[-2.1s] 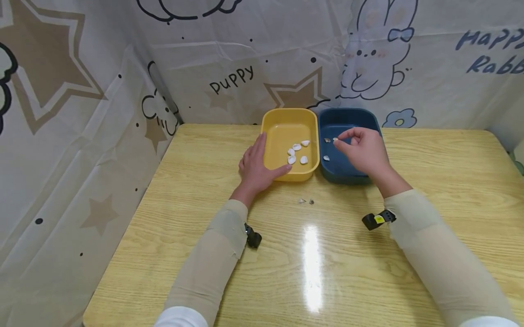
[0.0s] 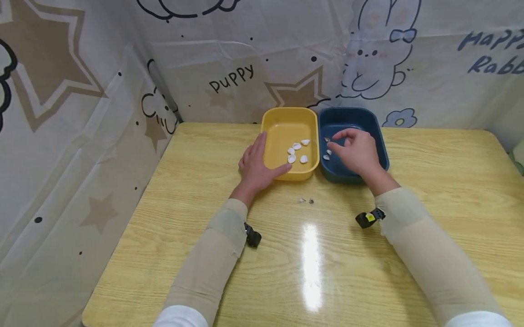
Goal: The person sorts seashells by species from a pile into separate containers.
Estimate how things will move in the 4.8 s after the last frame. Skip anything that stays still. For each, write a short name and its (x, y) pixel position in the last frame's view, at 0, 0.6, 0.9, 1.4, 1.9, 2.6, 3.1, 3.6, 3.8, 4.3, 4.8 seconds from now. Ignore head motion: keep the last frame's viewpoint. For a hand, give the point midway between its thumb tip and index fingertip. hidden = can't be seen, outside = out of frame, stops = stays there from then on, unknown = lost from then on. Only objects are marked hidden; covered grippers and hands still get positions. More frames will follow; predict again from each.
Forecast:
small dark spiral shell: (311, 201) (311, 201) (311, 201) (311, 201) (311, 201) (311, 199) (315, 179) (327, 150) (331, 142) (333, 138) (335, 139)
right hand: (328, 142) (321, 164) (316, 178) (311, 193) (308, 200) (308, 198) (313, 179) (324, 151) (329, 144) (333, 138) (333, 140)

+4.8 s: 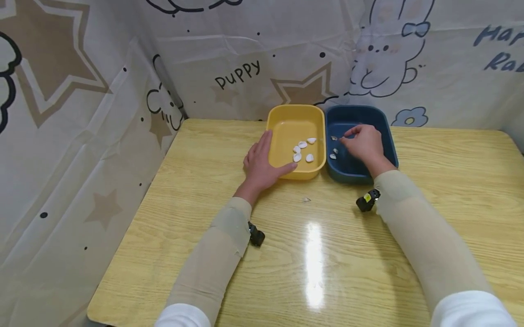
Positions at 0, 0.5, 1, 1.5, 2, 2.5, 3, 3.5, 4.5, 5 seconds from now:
right hand: (341, 139) (341, 139) (336, 138) (324, 154) (312, 179) (308, 188) (307, 194) (303, 197) stops

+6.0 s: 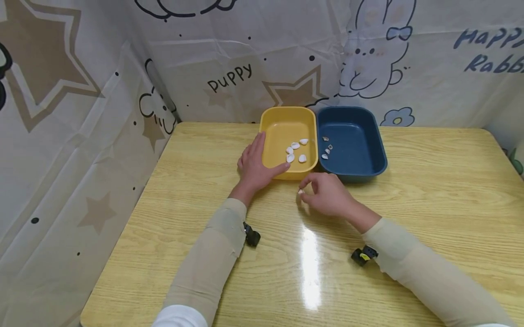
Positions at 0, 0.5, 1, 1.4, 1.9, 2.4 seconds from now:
small white conch shell: (300, 192) (312, 170) (332, 144) (340, 140) (342, 140) (339, 144)
right hand: (299, 191) (310, 170) (329, 144) (337, 140) (340, 140) (338, 144)

